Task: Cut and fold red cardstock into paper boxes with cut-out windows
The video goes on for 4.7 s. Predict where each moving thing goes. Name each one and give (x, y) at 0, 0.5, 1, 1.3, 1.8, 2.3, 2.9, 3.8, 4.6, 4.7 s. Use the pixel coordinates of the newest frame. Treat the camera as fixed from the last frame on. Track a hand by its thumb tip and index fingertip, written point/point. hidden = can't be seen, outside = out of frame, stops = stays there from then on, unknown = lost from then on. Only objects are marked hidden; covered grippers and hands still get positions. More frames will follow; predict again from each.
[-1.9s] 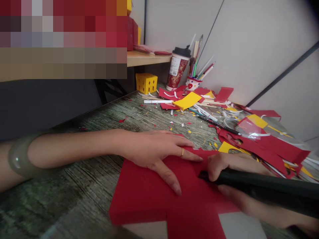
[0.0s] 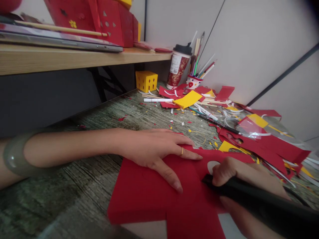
red cross-shaped cardstock with cut-outs: (187, 191) (187, 198) (193, 203) (191, 203) (189, 202) (189, 202) (190, 202) (191, 198) (187, 210) (187, 210)
black utility knife: hidden (289, 201) (291, 187) (282, 193) (276, 194) (278, 196) (281, 196) outside (294, 188) (292, 188)
left hand: (182, 192)/(204, 158) (184, 160)/(189, 152) (183, 169)/(194, 178) (181, 171)/(192, 180) (175, 166)/(192, 179) (175, 166)/(191, 177) (175, 159)/(192, 175) (189, 132)/(195, 126) (184, 178)/(196, 184) (184, 177)/(196, 184)

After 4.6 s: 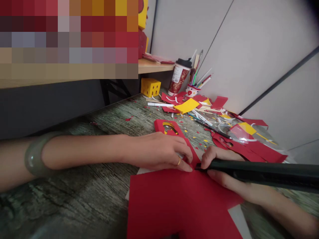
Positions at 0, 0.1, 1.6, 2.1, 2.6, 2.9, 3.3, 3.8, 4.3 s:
red cross-shaped cardstock with cut-outs: (183, 193) (183, 192) hidden (195, 186) stops
black utility knife: (259, 173) (258, 173) (273, 174) (273, 164) (273, 168) (270, 175) (266, 175) stops
right hand: (208, 169)/(208, 171) (209, 170)/(207, 171) (209, 171)/(206, 172) (203, 160)/(200, 162) (203, 160)/(199, 160) (203, 161)/(202, 162) (204, 161)/(203, 162) (205, 162)/(204, 164) (207, 165)/(205, 164)

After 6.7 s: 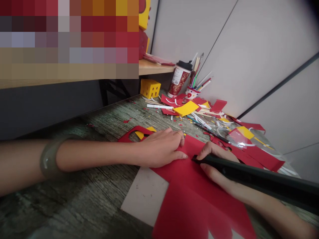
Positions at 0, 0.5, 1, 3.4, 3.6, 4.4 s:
black utility knife: (257, 179) (256, 182) (257, 185) hidden hidden (256, 194)

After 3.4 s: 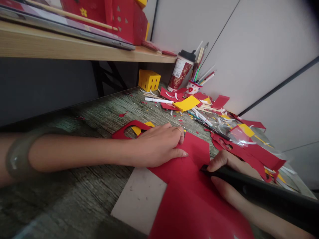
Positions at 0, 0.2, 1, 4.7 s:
red cross-shaped cardstock with cut-outs: (188, 183) (188, 183) (189, 184) (196, 115)
left hand: (189, 152)/(179, 144) (188, 153)/(179, 144) (189, 154)/(179, 145) (196, 90)/(192, 89)

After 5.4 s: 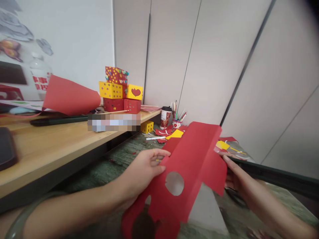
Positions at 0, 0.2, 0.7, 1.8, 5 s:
red cross-shaped cardstock with cut-outs: (185, 167) (179, 192) (171, 183) (171, 187) (168, 192)
black utility knife: (259, 189) (265, 193) (239, 161) (244, 190) hidden
left hand: (168, 170)/(172, 156) (161, 207)/(163, 174) (164, 164)/(171, 164) (163, 175)/(168, 155) (168, 181)/(172, 171)

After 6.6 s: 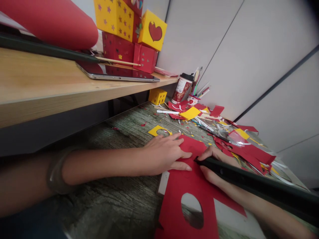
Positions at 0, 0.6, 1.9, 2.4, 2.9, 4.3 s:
red cross-shaped cardstock with cut-outs: (189, 183) (189, 183) (190, 181) (191, 174) (191, 167) (206, 186)
black utility knife: (257, 185) (257, 184) hidden hidden (257, 182) (273, 186)
left hand: (191, 170)/(192, 156) (192, 170)/(192, 157) (192, 170)/(192, 157) (194, 173)/(194, 156) (189, 149)/(187, 143) unknown

